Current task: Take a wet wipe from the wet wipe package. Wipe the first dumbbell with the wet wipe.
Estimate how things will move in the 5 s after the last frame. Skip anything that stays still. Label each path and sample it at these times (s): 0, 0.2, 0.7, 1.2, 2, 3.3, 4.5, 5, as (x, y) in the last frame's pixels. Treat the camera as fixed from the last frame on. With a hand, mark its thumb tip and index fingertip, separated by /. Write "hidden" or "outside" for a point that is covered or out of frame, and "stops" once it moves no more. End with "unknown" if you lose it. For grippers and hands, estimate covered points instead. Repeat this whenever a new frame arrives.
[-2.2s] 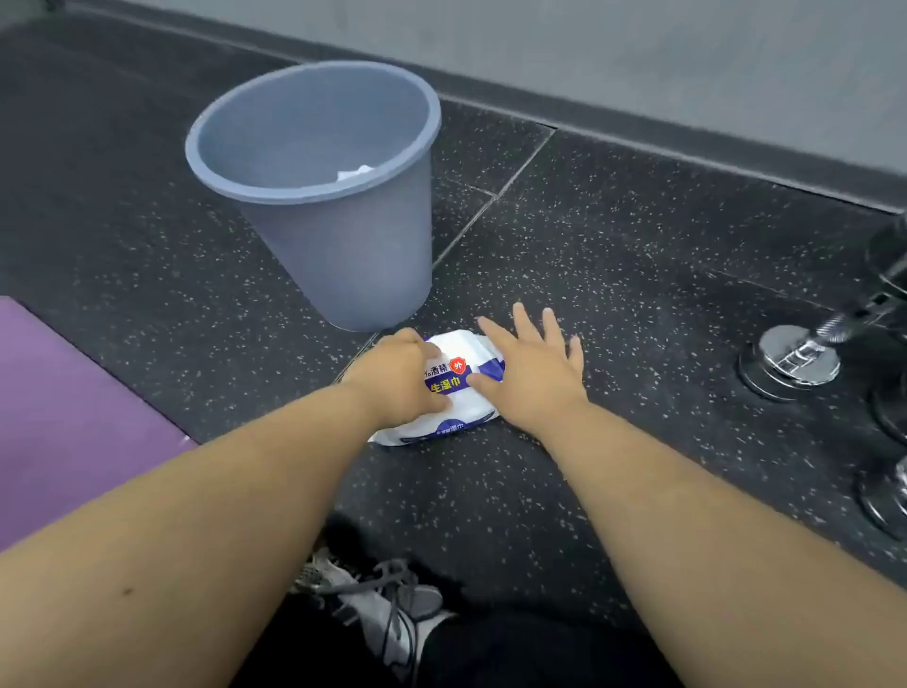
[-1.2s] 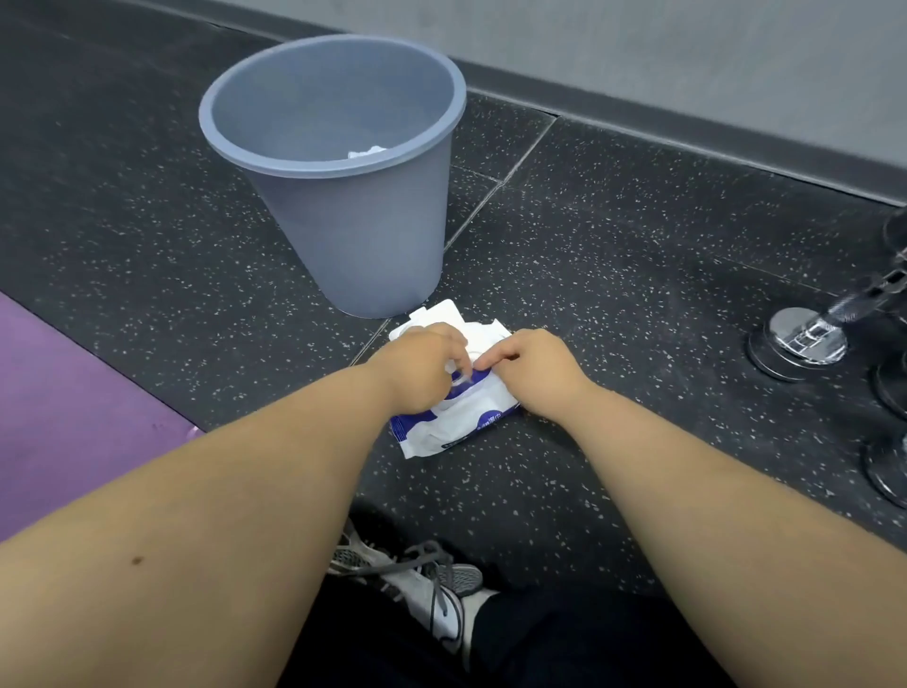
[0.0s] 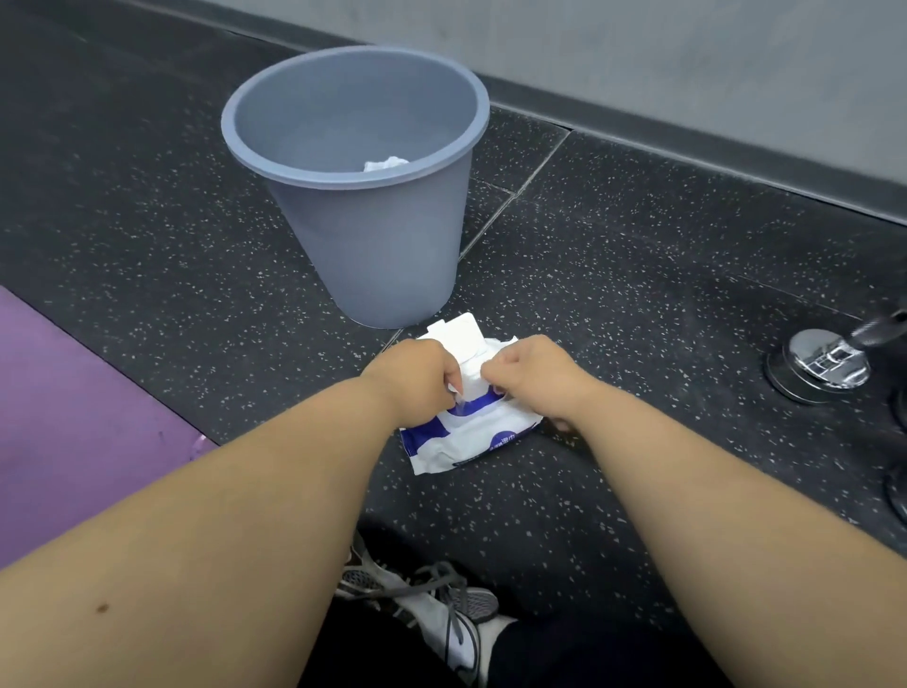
white and blue wet wipe package: (466, 404) (469, 404) (474, 403) (475, 404) (469, 405) (477, 404) (493, 390) (493, 390)
white wet wipe: (476, 379) (485, 374) (516, 356) (532, 317) (569, 431) (576, 409) hidden hidden
left hand: (454, 392)/(459, 396) (453, 391)/(460, 398) (460, 384)/(445, 402) (455, 383)/(451, 390) (462, 390)/(448, 390) (477, 396)/(476, 312) unknown
right hand: (492, 377)/(509, 386) (506, 358)/(513, 371) (543, 318)/(547, 316) (563, 256)/(572, 248) (479, 381)/(484, 385) (511, 300)/(533, 321) unknown

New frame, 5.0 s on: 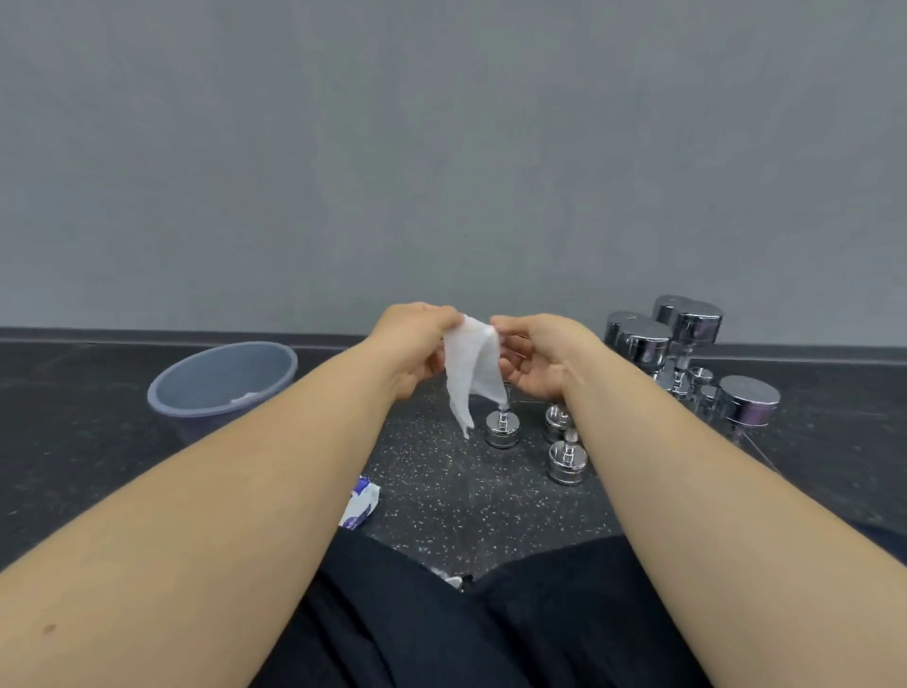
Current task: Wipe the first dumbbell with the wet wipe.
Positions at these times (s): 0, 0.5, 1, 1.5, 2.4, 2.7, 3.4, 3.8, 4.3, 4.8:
white wet wipe: (473, 365) (518, 351) (508, 379) (514, 379) (519, 388) (522, 413) (517, 429) (486, 414) (490, 399) (493, 392)
small chrome dumbbell: (505, 401) (505, 401) (505, 401) (505, 401) (501, 433) (497, 452) (504, 453) (505, 444) (501, 450) (497, 450)
left hand: (459, 322)/(460, 322) (497, 334)/(510, 333) (486, 334)/(484, 334) (519, 348)/(517, 353) (525, 403)/(514, 377) (525, 406)/(521, 390) (521, 402)/(512, 381) (492, 385)/(496, 397) (481, 441)/(500, 412) (482, 440)/(494, 408)
right hand: (486, 332)/(488, 329) (554, 328)/(557, 316) (535, 352)/(536, 337) (527, 384)/(542, 363) (499, 427)/(490, 417) (486, 452)/(484, 451) (553, 409)/(521, 415) (497, 411)/(506, 365) (498, 415)/(483, 415) (491, 407)/(484, 400)

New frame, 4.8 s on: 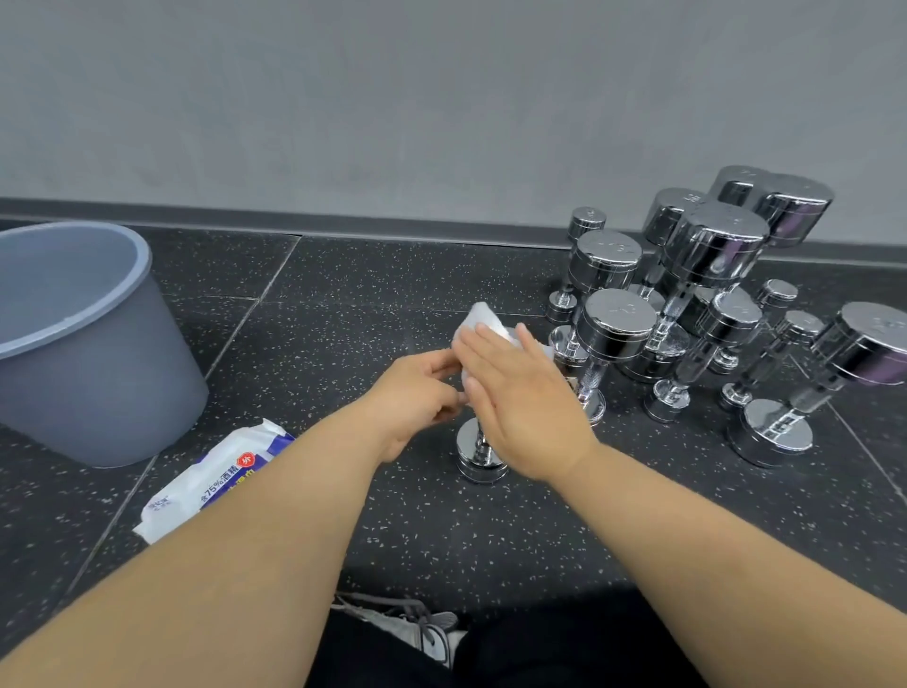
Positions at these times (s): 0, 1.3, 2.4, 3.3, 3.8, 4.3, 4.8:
white wet wipe: (482, 328) (501, 341) (481, 349) (471, 339) (493, 389) (516, 388) (540, 358)
left hand: (462, 405)/(482, 351) (415, 376)/(425, 350) (458, 364)/(466, 347) (468, 358)/(488, 359) (488, 404)/(494, 393) (454, 388)/(462, 354) (458, 383)/(477, 352)
right hand: (479, 358)/(466, 337) (487, 275)/(490, 340) (568, 331)/(536, 331) (564, 348)/(528, 343) (543, 383)/(535, 377) (530, 390)/(535, 374) (538, 367)/(523, 343)

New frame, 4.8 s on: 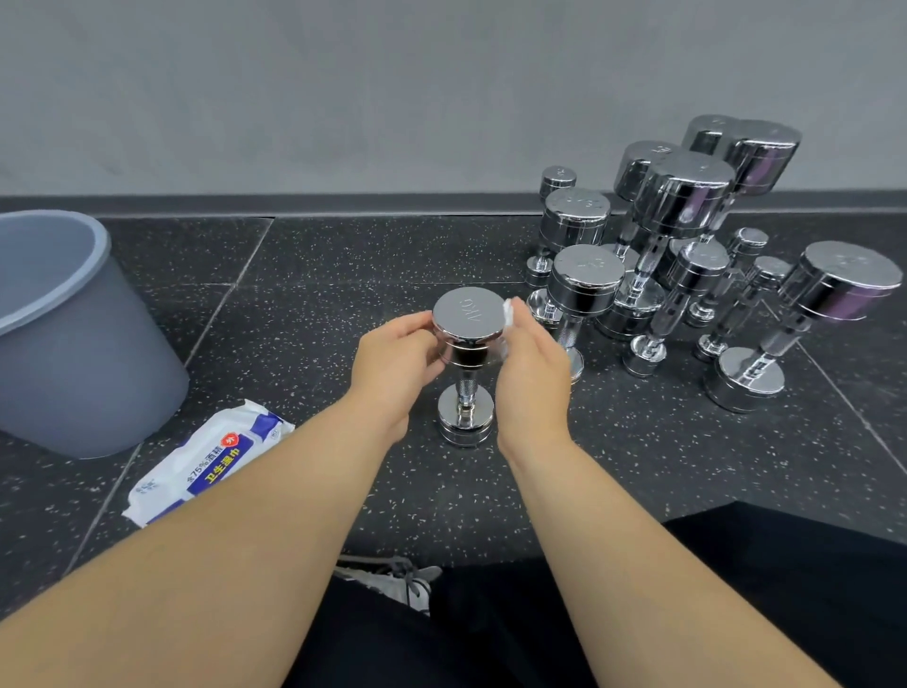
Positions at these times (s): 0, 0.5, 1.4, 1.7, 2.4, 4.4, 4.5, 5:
white wet wipe: (507, 315) (499, 292) (456, 378) (452, 349) (443, 282) (495, 337) (493, 320) (459, 327)
small chrome dumbbell: (468, 376) (467, 374) (467, 377) (467, 373) (467, 374) (465, 372) (463, 367) (424, 329)
left hand: (429, 346)/(446, 313) (442, 325)/(450, 321) (456, 391)/(465, 375) (438, 307)/(447, 302) (442, 289)/(455, 294) (459, 307)/(460, 284) (476, 341)/(456, 276) (426, 317)/(406, 311)
right hand: (506, 323)/(490, 301) (493, 295)/(479, 304) (484, 379)/(480, 369) (519, 330)/(506, 323) (450, 278)/(437, 292) (494, 346)/(484, 333) (489, 333)/(473, 316) (440, 347)/(429, 332)

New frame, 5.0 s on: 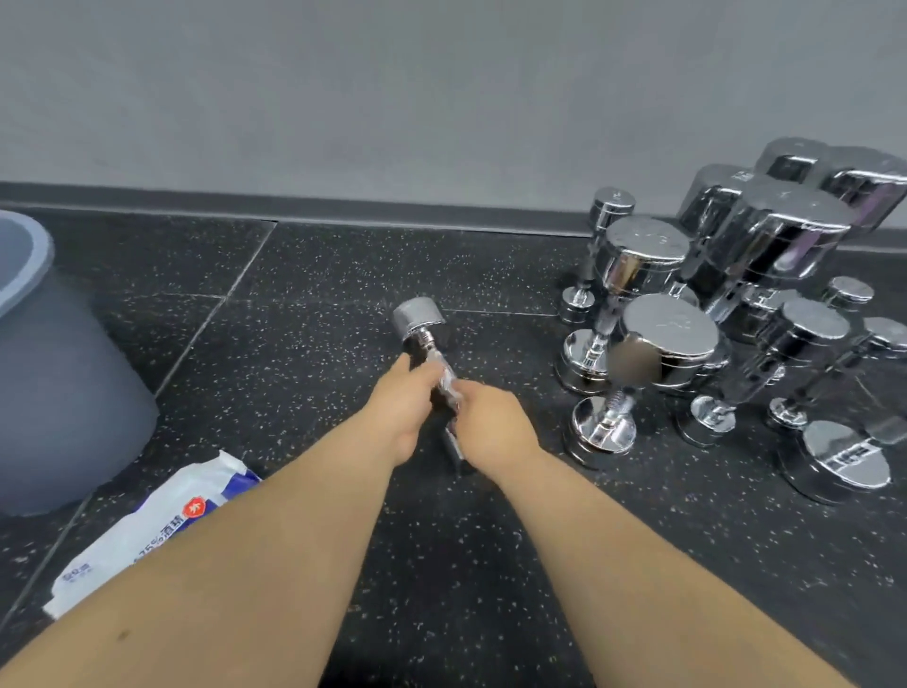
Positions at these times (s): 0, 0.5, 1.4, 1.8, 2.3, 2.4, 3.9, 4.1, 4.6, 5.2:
white wet wipe: (492, 389) (458, 381) hidden hidden hidden hidden (394, 406) (411, 391) (412, 406) (450, 387)
small chrome dumbbell: (444, 377) (440, 379) (447, 378) (442, 377) (402, 395) (388, 401) (381, 402) (398, 395) (395, 394) (445, 379)
left hand: (448, 365)/(422, 352) (460, 379)/(460, 375) (441, 375)/(459, 369) (455, 400)/(486, 405) (405, 375)/(427, 372) (397, 398)/(421, 398) (378, 394)/(405, 390) (390, 392)/(412, 389) (394, 414)/(407, 410) (437, 386)/(453, 374)
right hand: (463, 404)/(449, 381) (467, 375)/(451, 383) (494, 386)/(484, 390) (483, 391)/(482, 396) (402, 466)/(443, 429) (387, 487)/(430, 437) (433, 389)/(438, 383) (399, 441)/(413, 416) (401, 441)/(417, 425) (471, 395)/(469, 399)

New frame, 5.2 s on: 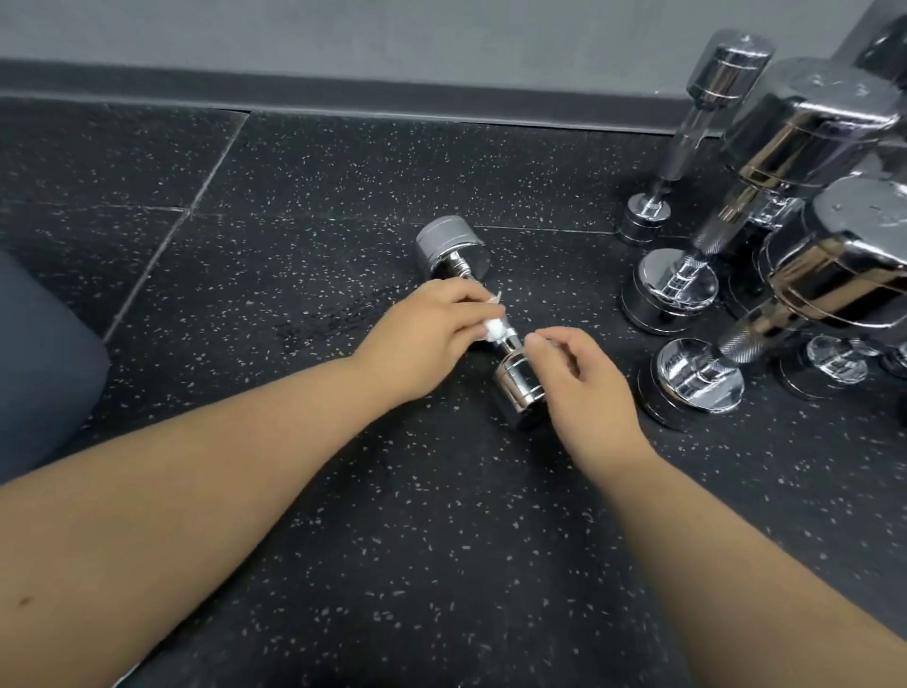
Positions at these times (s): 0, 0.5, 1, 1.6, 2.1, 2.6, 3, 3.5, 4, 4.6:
white wet wipe: (495, 326) (536, 336) (502, 293) (547, 318) (570, 317) (556, 443) (522, 395) (516, 432) (542, 484) hidden
small chrome dumbbell: (489, 315) (523, 299) (529, 299) (527, 295) (531, 299) (521, 305) (519, 307) (536, 318) (672, 454) (653, 390)
left hand: (478, 324)/(498, 309) (537, 328)/(559, 327) (486, 287)/(508, 270) (522, 298)/(548, 306) (556, 314)/(579, 309) (555, 432)/(543, 411) (544, 411)/(550, 386) (565, 418)/(534, 388) (593, 482)/(581, 374) (599, 234)/(644, 273)
right hand: (530, 337)/(524, 342) (594, 317)/(584, 297) (601, 318)/(584, 303) (599, 321)/(572, 317) (607, 321)/(584, 305) (624, 409)/(577, 337) (571, 413)/(548, 335) (564, 402)/(563, 348) (695, 367)/(739, 454) (716, 245)/(642, 268)

